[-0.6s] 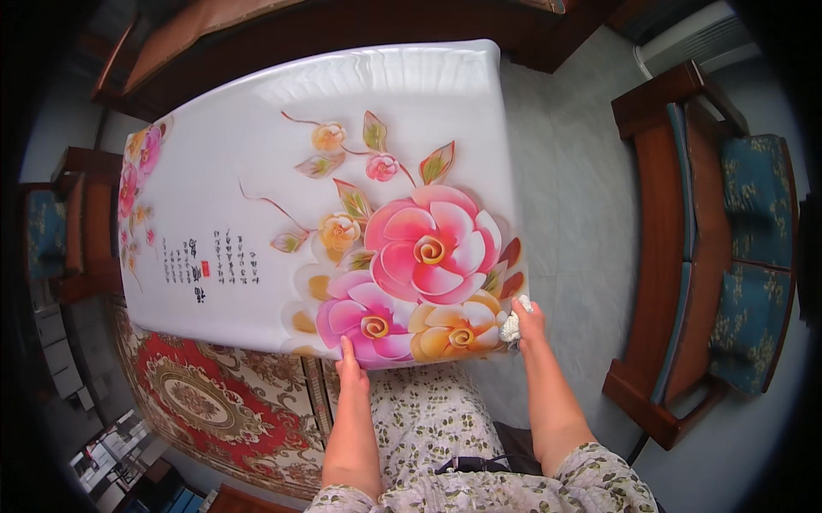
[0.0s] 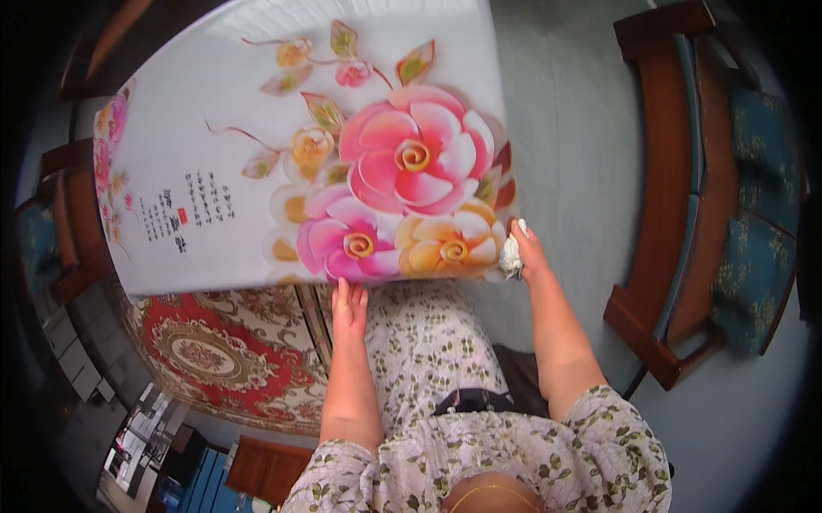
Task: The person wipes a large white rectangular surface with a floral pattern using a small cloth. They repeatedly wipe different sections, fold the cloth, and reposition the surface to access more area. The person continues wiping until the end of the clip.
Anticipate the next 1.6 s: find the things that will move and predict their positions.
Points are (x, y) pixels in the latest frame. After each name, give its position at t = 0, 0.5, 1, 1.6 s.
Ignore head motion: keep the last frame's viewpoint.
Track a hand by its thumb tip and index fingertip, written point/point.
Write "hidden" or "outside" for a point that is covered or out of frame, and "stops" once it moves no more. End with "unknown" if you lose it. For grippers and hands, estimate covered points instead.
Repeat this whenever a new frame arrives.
white floral-patterned table: (293, 147) (297, 161) (244, 155) (244, 155)
small white cloth: (511, 254) (508, 247) (539, 310) (409, 434)
left hand: (339, 277)/(342, 272) (345, 256)/(343, 253) (333, 301)/(325, 294) (327, 421)/(319, 410)
right hand: (513, 220)/(509, 222) (509, 215)/(508, 217) (531, 297)/(533, 285) (423, 445)/(403, 437)

